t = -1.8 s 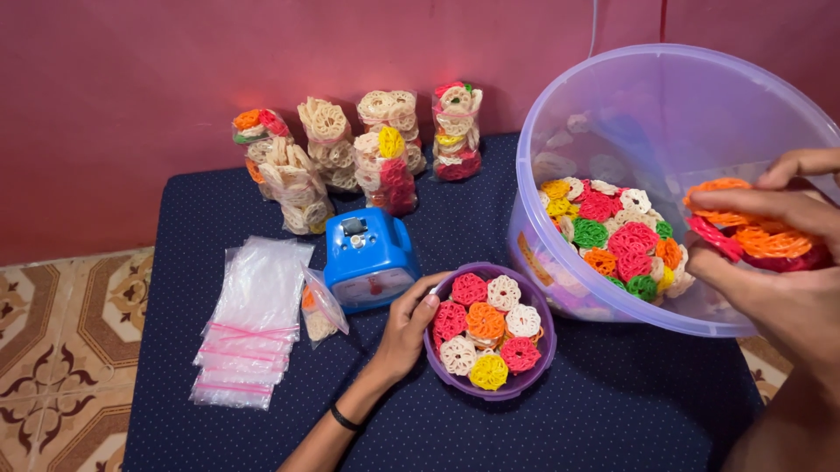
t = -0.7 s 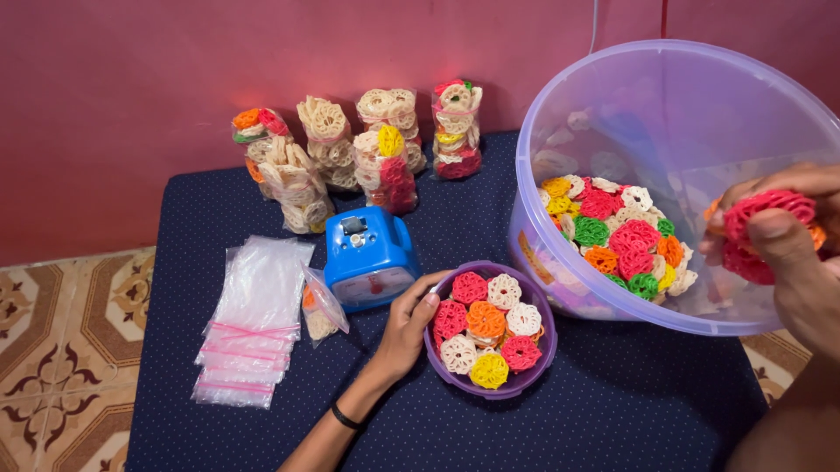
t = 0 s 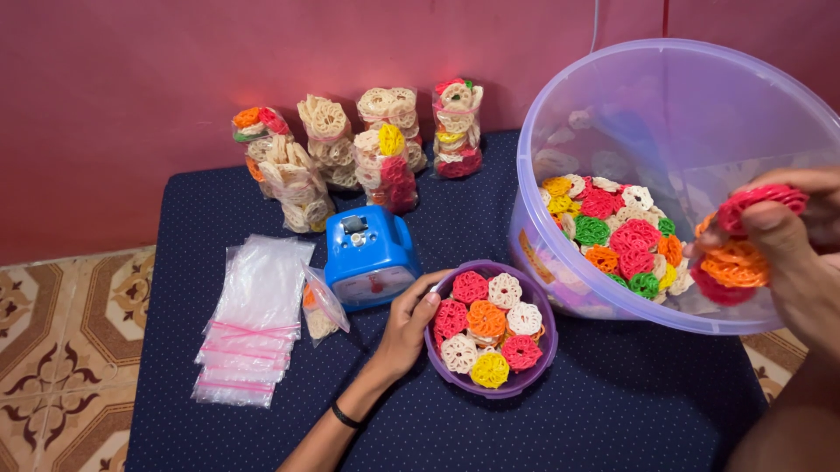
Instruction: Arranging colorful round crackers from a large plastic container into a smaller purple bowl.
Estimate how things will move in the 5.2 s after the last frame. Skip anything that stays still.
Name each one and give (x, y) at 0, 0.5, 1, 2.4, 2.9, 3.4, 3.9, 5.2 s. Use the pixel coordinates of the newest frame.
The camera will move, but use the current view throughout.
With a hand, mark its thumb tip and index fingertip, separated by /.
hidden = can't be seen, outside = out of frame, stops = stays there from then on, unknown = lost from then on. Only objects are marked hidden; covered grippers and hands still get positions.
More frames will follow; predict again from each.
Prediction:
handful of orange and red crackers: (740, 246) (764, 238) (761, 237) (683, 256) (697, 233) (697, 228) (703, 235) (675, 240)
right hand: (757, 213)/(734, 198) (814, 178)/(751, 213) (812, 172)/(744, 225) (667, 292)/(689, 237) (674, 261)/(703, 225) (670, 261)/(705, 239) (668, 253)/(671, 206) (678, 251)/(679, 229)

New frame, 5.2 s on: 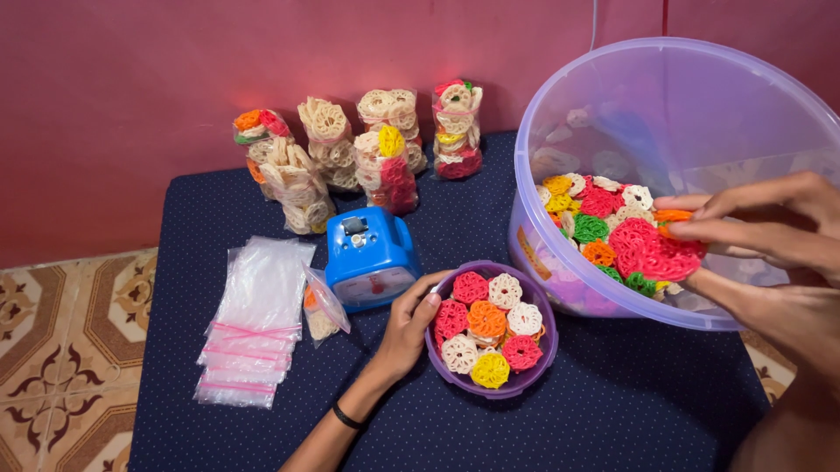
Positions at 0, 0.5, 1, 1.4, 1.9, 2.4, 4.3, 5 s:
handful of orange and red crackers: (675, 239) (678, 229) (686, 203) (690, 206) (546, 349) (524, 301) (523, 317) (523, 317)
right hand: (677, 250)/(678, 227) (667, 246)/(679, 221) (658, 256)/(701, 180) (706, 209)/(700, 194) (592, 414)/(532, 387) (572, 341)/(508, 311) (693, 258)/(648, 170) (625, 221)/(592, 194)

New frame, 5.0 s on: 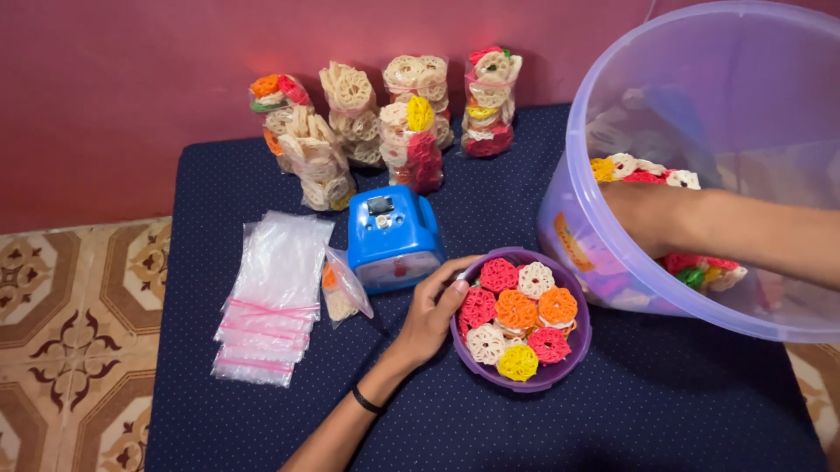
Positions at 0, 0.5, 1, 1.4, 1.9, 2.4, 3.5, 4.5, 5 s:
handful of yellow, white, red and orange crackers: hidden (645, 204) (749, 251) (796, 232) (827, 225) outside outside outside outside
right hand: (668, 205)/(632, 174) (642, 242)/(618, 229) (705, 286)/(688, 275) (720, 247)/(720, 204) (786, 208)/(770, 201) (823, 201)/outside (779, 209)/(803, 205) outside outside

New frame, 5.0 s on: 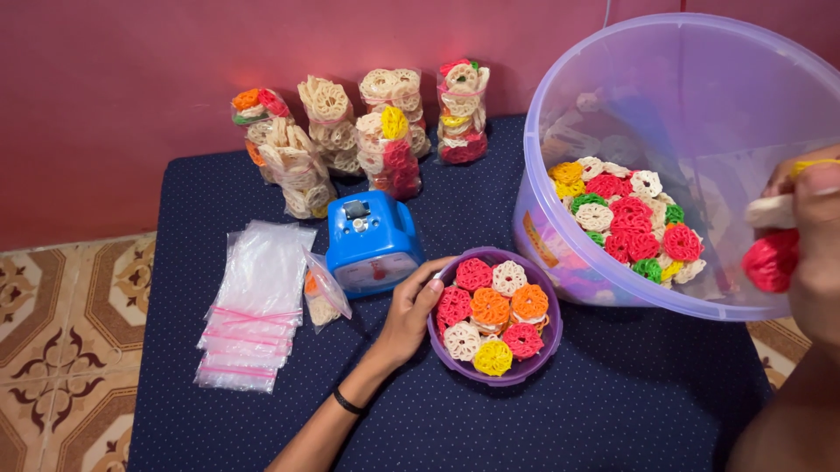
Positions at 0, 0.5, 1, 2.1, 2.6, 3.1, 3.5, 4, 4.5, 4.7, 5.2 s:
handful of yellow, white, red and orange crackers: (780, 229) (788, 249) (769, 243) (788, 209) (788, 220) (784, 222) (793, 226) (783, 231) (790, 236) (795, 243) (808, 243)
right hand: (817, 163)/(774, 201) (811, 190)/(787, 183) (694, 233)/(691, 218) (691, 217)/(747, 155) (703, 203)/(731, 175) (715, 204)/(725, 164) (714, 203)/(731, 155) (684, 230)/(727, 193) (680, 228)/(725, 221) (743, 271)/(712, 243) (703, 224)/(698, 222)

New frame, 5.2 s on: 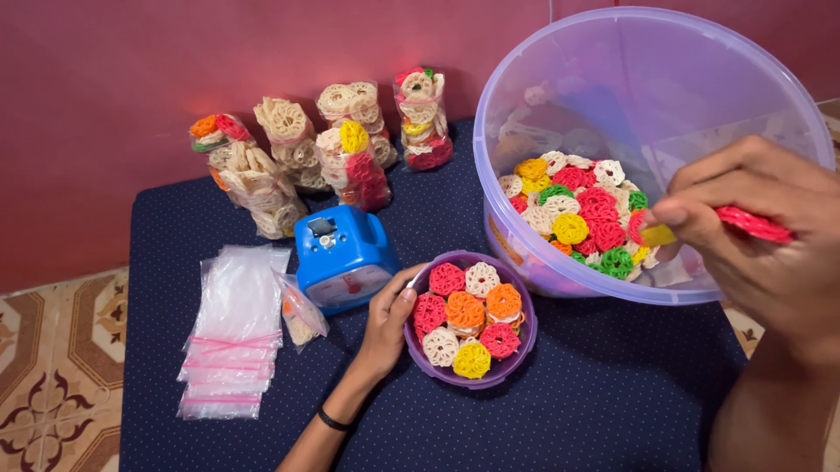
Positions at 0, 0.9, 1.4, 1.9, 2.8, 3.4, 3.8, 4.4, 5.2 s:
handful of yellow, white, red and orange crackers: (751, 224) (753, 226) (750, 218) (742, 240) (751, 230) (745, 205) (764, 189) (503, 358) (501, 338)
right hand: (652, 214)/(649, 212) (648, 219)/(658, 213) (648, 229)/(684, 199) (737, 172)/(716, 229) (639, 204)/(691, 250) (623, 245)/(682, 195) (752, 182)/(755, 173) (514, 368)/(494, 366) (521, 332)/(499, 346)

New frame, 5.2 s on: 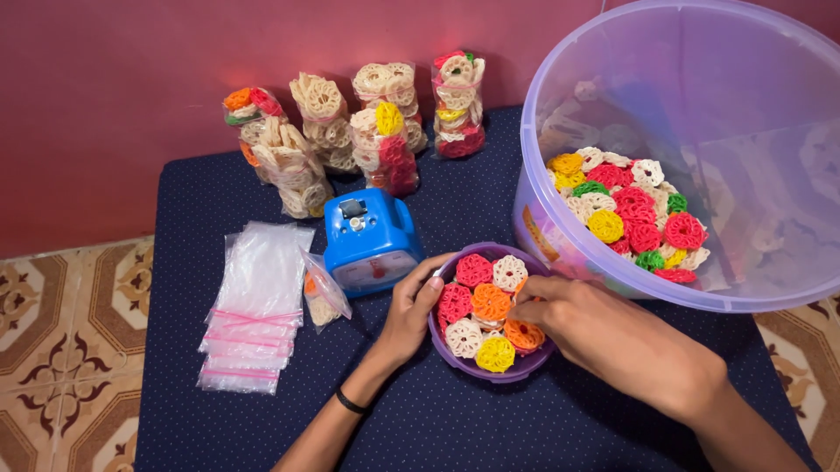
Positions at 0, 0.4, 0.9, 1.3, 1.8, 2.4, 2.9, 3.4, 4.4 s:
right hand: (546, 329)/(521, 341) (556, 335)/(516, 338) (564, 337)/(519, 341) (573, 345)/(553, 355) (671, 423)/(606, 438) (672, 235)/(619, 156) (597, 264)/(555, 229) (651, 267)/(560, 177) (613, 244)/(563, 201)

